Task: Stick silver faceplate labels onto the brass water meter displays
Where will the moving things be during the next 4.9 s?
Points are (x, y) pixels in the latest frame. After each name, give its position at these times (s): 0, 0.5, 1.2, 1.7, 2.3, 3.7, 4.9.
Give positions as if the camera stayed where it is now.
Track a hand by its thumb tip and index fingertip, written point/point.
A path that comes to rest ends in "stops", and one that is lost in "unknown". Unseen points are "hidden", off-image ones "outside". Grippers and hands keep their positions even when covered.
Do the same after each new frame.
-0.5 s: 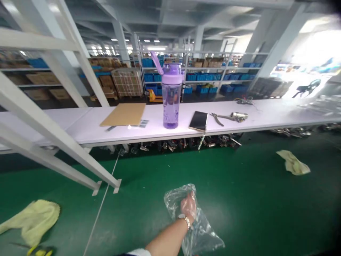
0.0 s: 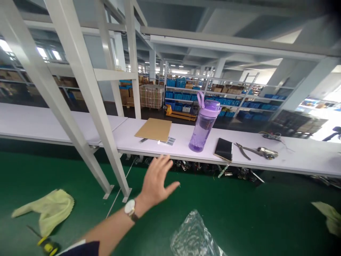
brown cardboard sheet: (155, 129) (145, 132) (139, 136) stops
silver label sheet: (170, 141) (170, 141) (170, 141) (170, 141) (167, 141) (171, 197) outside
thin metal blade: (143, 140) (138, 144) (128, 151) (119, 164) (108, 178) (137, 190) (98, 240)
left hand: (177, 187)/(171, 163) (149, 146)/(136, 129) (118, 159)/(123, 154) unknown

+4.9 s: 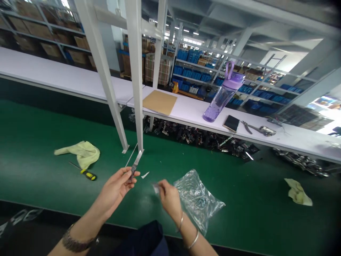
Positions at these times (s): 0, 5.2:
right hand: (163, 187)/(158, 186) outside

